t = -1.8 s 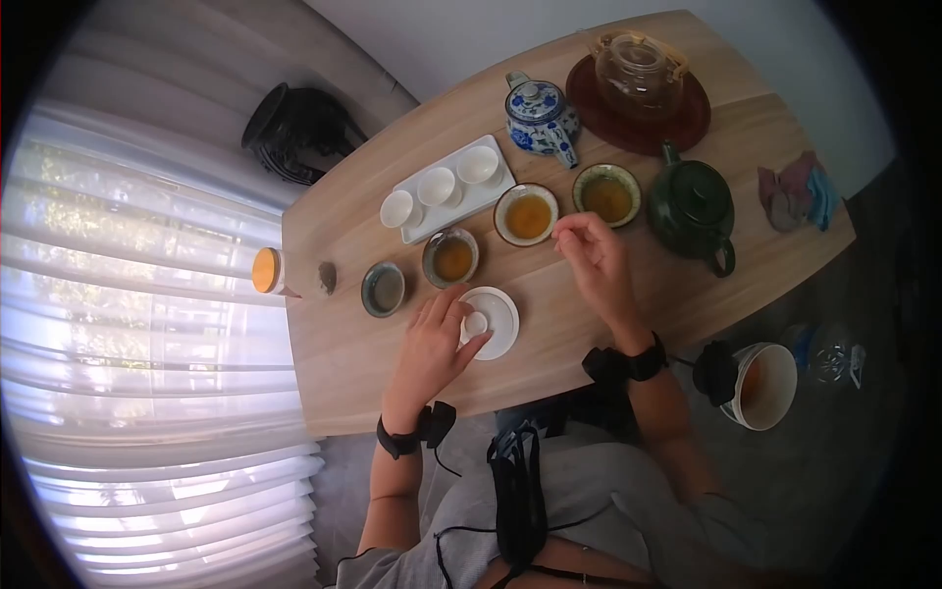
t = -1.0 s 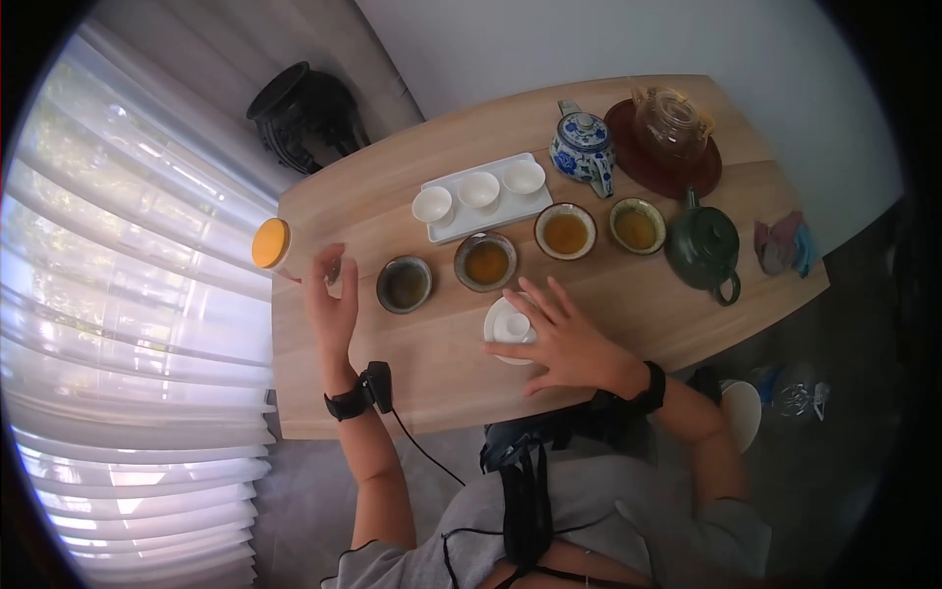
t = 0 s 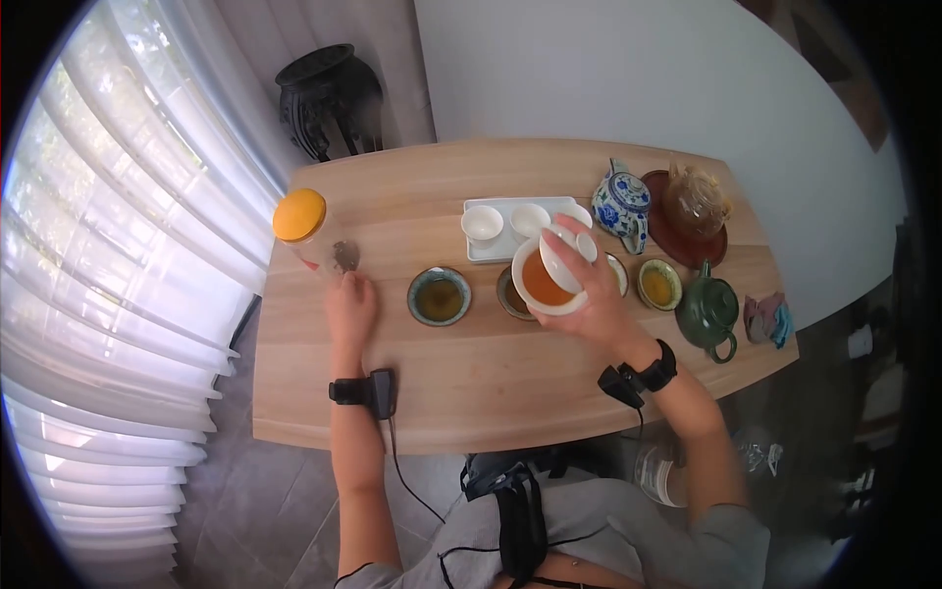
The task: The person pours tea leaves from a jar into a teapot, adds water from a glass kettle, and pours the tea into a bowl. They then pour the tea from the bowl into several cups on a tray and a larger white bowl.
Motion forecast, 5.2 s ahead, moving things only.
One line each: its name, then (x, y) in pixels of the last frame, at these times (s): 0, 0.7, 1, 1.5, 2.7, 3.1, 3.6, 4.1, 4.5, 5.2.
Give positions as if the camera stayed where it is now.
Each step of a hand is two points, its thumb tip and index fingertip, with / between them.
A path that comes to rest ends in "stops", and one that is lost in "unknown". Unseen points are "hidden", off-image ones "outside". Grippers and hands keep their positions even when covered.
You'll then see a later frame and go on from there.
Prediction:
white lidded tea bowl (gaiwan): (556, 269) (501, 201) (496, 201) (500, 182) (559, 198) (560, 179) (589, 177) (597, 202) (597, 166) (604, 270)
right hand: (538, 310)/(541, 239) (496, 234)/(479, 170) (497, 230)/(469, 175) (498, 216)/(471, 156) (566, 234)/(533, 177) (566, 216)/(531, 158) (577, 204)/(580, 142) (607, 234)/(574, 183) (619, 195)/(571, 172) (588, 303)/(597, 231)

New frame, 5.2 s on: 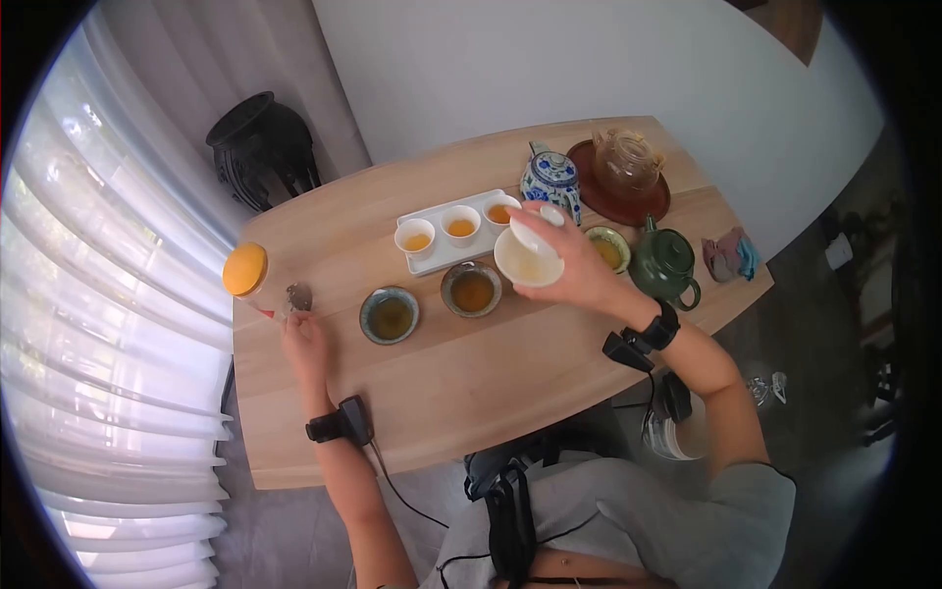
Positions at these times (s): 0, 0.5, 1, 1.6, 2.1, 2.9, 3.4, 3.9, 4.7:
white lidded tea bowl (gaiwan): (531, 249) (525, 348) (498, 354) (531, 349) (523, 347) (520, 351) (508, 347) (480, 359) (424, 375)
small white teacup: (500, 212) (500, 212) (500, 212) (500, 212) (500, 212) (500, 212) (500, 212) (497, 213) (631, 114)
glass teapot lid: (629, 150) (629, 150) (629, 150) (629, 150) (632, 145) (692, 249) (692, 244) stops
left hand: (311, 319)/(308, 315) (311, 320)/(310, 316) (310, 322)/(308, 317) (292, 314)/(289, 312) (520, 381)/(526, 326) (526, 385)/(541, 331) (522, 384)/(534, 330) (493, 395)/(506, 347) (393, 370)/(389, 315)
right hand: (523, 285)/(511, 213) (523, 382)/(501, 342) (496, 390)/(479, 351) (529, 391)/(524, 346) (637, 136)/(641, 124) (694, 231)/(695, 232) (568, 212)/(554, 179) (508, 235)/(489, 197) (626, 131)/(619, 99)

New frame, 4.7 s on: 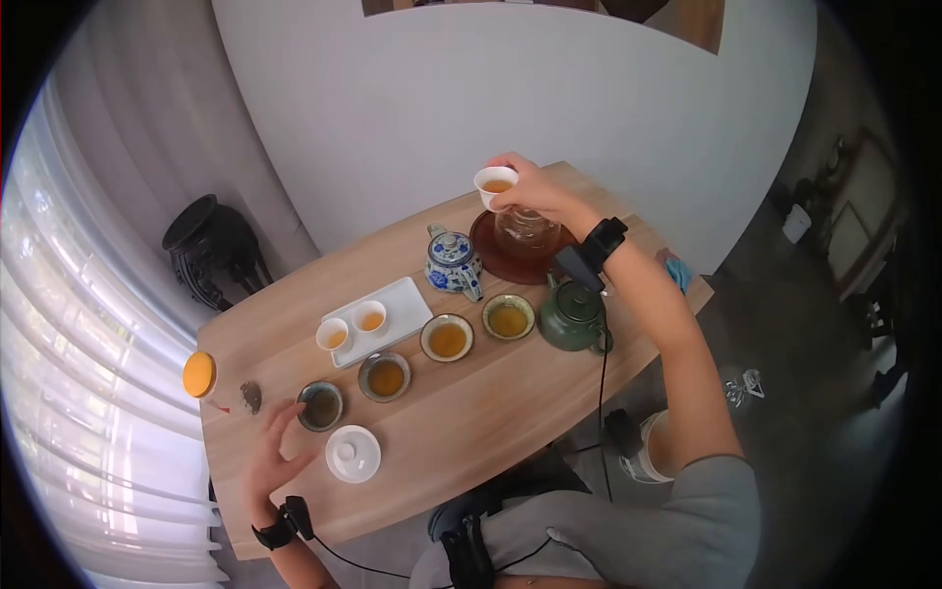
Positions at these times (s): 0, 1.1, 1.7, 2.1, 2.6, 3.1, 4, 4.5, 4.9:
small white teacup: (496, 186) (549, 166) (490, 178) (440, 190) (400, 298) stops
small white teacup: (369, 318) (369, 318) (369, 318) (369, 318) (369, 318) (370, 317) (537, 176) (557, 175) (552, 142)
left hand: (316, 452)/(304, 409) (257, 410)/(255, 401) stops
right hand: (492, 205)/(486, 172) (552, 185)/(541, 157) (542, 195)/(522, 178) (446, 205)/(431, 180) (403, 318)/(393, 289) (379, 340)/(368, 299) (524, 190)/(533, 166) (552, 193)/(551, 167) (558, 162)/(547, 131)

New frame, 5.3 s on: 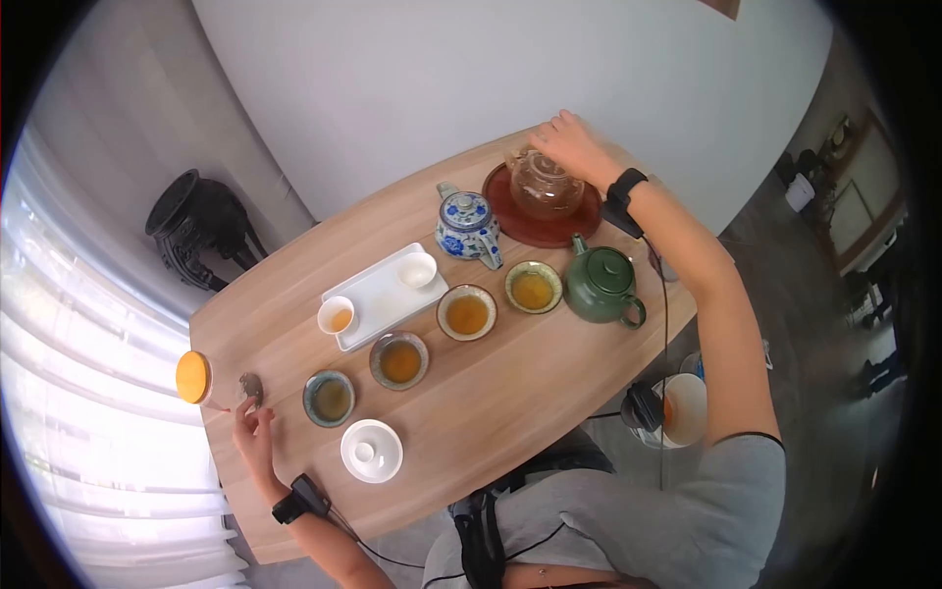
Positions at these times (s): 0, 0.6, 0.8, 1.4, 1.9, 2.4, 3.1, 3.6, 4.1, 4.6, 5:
small white teacup: (500, 157) (367, 281) (373, 289) stops
small white teacup: (337, 317) (337, 317) (337, 317) (336, 317) (379, 204) (572, 147) (585, 101) (551, 139) (350, 243) (339, 315) (342, 313)
right hand: (557, 148)/(537, 136) (376, 302)/(360, 266) (385, 309)/(367, 275) (351, 340)/(331, 295) (373, 228)/(373, 182) (560, 161)/(563, 134) (579, 125)/(575, 94) (565, 151)/(544, 126) (352, 270)/(337, 226) (349, 342)/(335, 301) (466, 288)/(460, 218)

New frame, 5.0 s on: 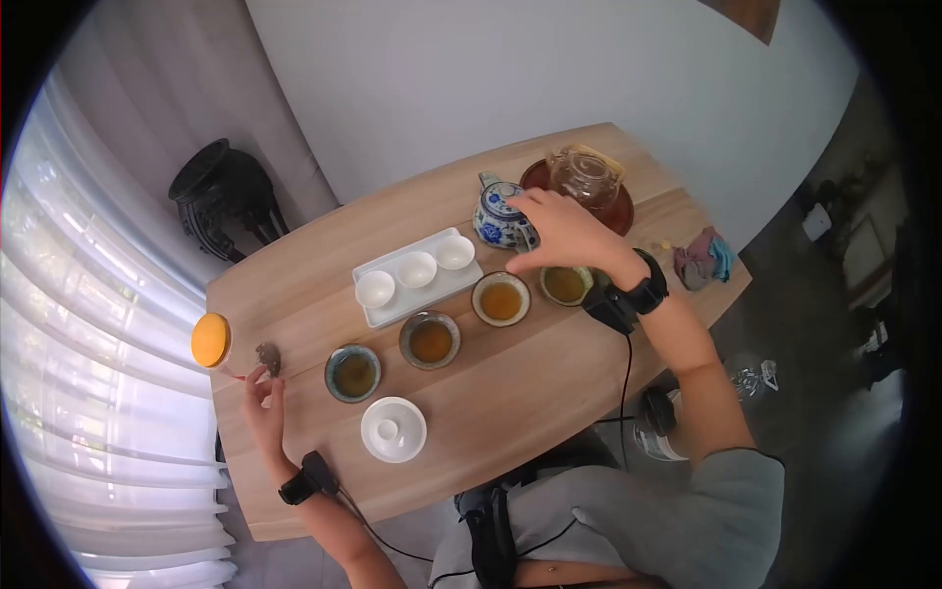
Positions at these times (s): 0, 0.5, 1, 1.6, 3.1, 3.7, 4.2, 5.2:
light green ceramic tea bowl: (565, 283) (562, 278) (583, 218) (607, 155) (577, 177) (562, 284) (570, 286) (570, 286)
cream tea bowl with brown rim: (500, 299) (500, 299) (500, 299) (500, 299) (500, 299) (500, 299) (498, 298) (603, 154)
right hand: (511, 271)/(509, 203) (545, 307)/(575, 248) (575, 242)/(599, 184) (608, 182)/(618, 152) (576, 204)/(585, 144) (550, 311)/(568, 249) (487, 330)/(510, 263) (600, 178)/(609, 137)

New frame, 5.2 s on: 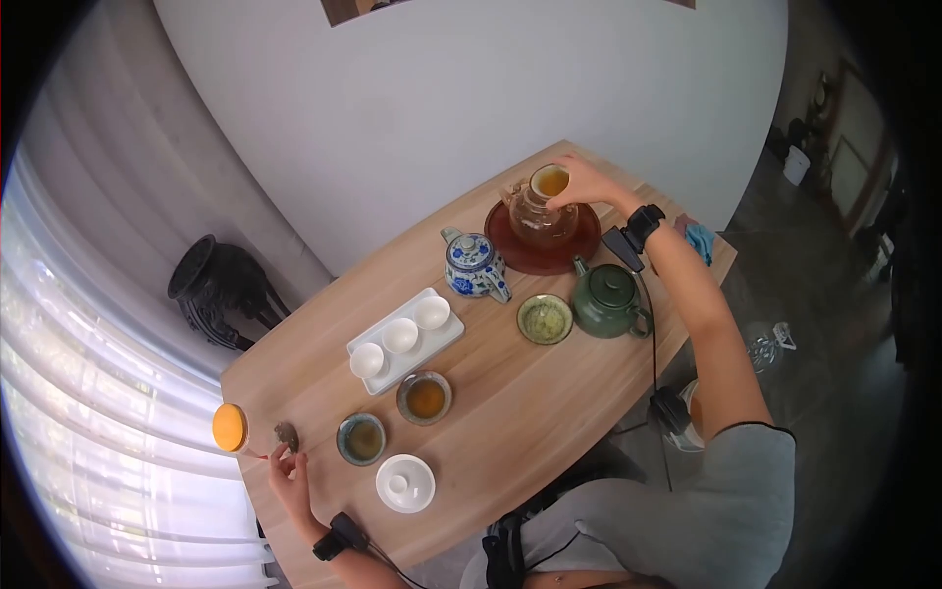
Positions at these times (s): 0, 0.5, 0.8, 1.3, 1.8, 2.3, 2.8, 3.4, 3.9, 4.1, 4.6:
cream tea bowl with brown rim: (551, 181) (553, 174) (550, 157) (521, 233) (477, 340) (484, 354) stops
grey-brown ceramic tea bowl: (424, 398) (424, 398) (424, 398) (424, 398) (424, 398) (424, 398) (421, 397) (440, 343) (547, 188) (555, 178) (548, 169)
right hand: (551, 207)/(552, 162) (562, 193)/(571, 174) (566, 170)/(563, 149) (537, 183)/(531, 172) (479, 368)/(472, 296) (481, 385)/(479, 322) (426, 428)/(413, 362) (439, 378)/(442, 298) (542, 215)/(548, 174) (553, 201)/(562, 164) (555, 190)/(567, 166)

